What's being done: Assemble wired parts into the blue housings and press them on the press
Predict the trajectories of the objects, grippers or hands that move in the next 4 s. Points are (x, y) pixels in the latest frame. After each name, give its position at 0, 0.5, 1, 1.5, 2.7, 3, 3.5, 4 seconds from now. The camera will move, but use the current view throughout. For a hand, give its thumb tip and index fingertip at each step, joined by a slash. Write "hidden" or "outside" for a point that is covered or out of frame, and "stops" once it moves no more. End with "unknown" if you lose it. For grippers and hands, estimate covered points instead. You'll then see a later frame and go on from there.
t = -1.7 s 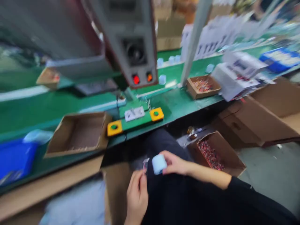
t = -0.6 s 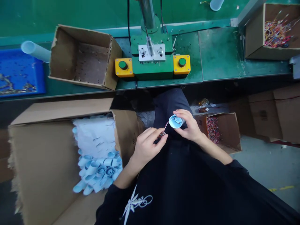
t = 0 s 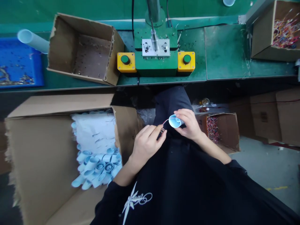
light blue plastic housing: (175, 121) (174, 122) (174, 123) (168, 128) (155, 25) (155, 18) (154, 29) (157, 33)
left hand: (163, 132)/(164, 127) (168, 134)/(170, 133) (175, 122)/(175, 123) unknown
right hand: (174, 124)/(173, 117) (173, 126)/(172, 118) (172, 127)/(169, 118) (168, 130)/(167, 122) (146, 33)/outside (146, 30)/outside (164, 47)/(172, 32) (183, 63)/(185, 64)

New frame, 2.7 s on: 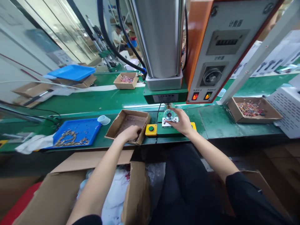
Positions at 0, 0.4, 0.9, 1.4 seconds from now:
left hand: (136, 134)/(140, 136) (141, 127)/(142, 128) (152, 135)/(155, 135) (160, 126)/(162, 126)
right hand: (165, 120)/(169, 108) (165, 118)/(169, 107) (175, 124)/(179, 117) (187, 129)/(188, 130)

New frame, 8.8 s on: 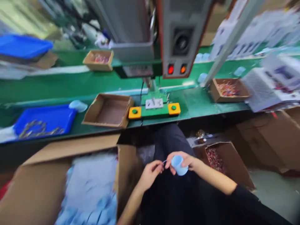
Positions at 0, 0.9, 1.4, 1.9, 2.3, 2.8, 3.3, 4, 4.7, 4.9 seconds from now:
light blue plastic housing: (179, 165) (169, 158) (169, 157) (168, 160) (168, 159) (168, 159) (167, 160) (167, 164) (165, 141) (161, 108)
small wired switch part: (163, 163) (159, 171) (159, 167) (159, 166) (160, 166) (163, 167) (165, 164) hidden hidden hidden
left hand: (163, 165)/(164, 169) (161, 175)/(163, 171) (161, 168)/(162, 168) (161, 166)/(162, 166) (162, 167)/(163, 165) (165, 169)/(167, 167) (167, 166)/(169, 164) (167, 161)/(169, 163) (148, 139)/(146, 129) (117, 117)/(118, 118)
right hand: (181, 169)/(166, 163) (163, 167)/(162, 150) (164, 166)/(161, 149) (164, 164)/(160, 151) (164, 164)/(160, 150) (164, 164)/(160, 150) (164, 164)/(159, 152) (163, 166)/(159, 153) (162, 145)/(161, 137) (155, 114)/(159, 101)

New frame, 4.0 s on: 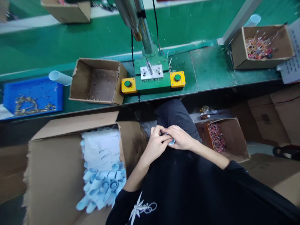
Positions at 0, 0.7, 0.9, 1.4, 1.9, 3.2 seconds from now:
light blue plastic housing: (171, 141) (168, 119) (162, 74) (145, 58) (146, 62) (151, 61)
left hand: (170, 138)/(172, 140) (148, 117)/(145, 105) (108, 89)/(110, 90) (111, 93)/(118, 95) (118, 84)/(123, 84) (148, 56)/(144, 58)
right hand: (167, 142)/(161, 131) (164, 123)/(163, 115) (154, 85)/(158, 63) (138, 66)/(142, 46) (139, 70)/(149, 60) (176, 77)/(174, 79)

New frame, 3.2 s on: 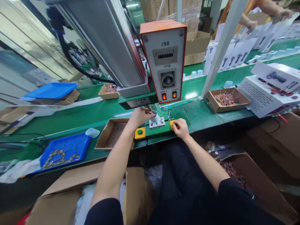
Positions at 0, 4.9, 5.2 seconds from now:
right hand: (172, 124)/(172, 125) (188, 172)/(176, 172) (188, 171)/(178, 159)

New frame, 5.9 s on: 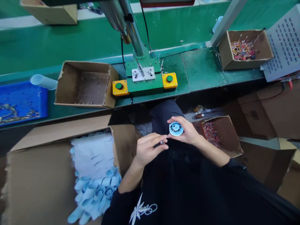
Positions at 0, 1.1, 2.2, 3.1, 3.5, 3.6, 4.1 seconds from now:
light blue plastic housing: (176, 129) (173, 129) (170, 131) (151, 125) (140, 62) (136, 59) (137, 59)
small wired switch part: (163, 142) (163, 139) (166, 132) hidden hidden hidden hidden
left hand: (168, 146)/(168, 136) (169, 143)/(168, 136) (170, 129)/(170, 128) (156, 128)/(150, 108) (96, 86)/(96, 90) (100, 90)/(100, 92) (101, 82)/(105, 82)
right hand: (168, 137)/(169, 118) (165, 137)/(166, 119) (165, 132)/(163, 119) (152, 128)/(142, 121) (136, 75)/(138, 46) (130, 70)/(132, 45) (130, 68)/(135, 48)

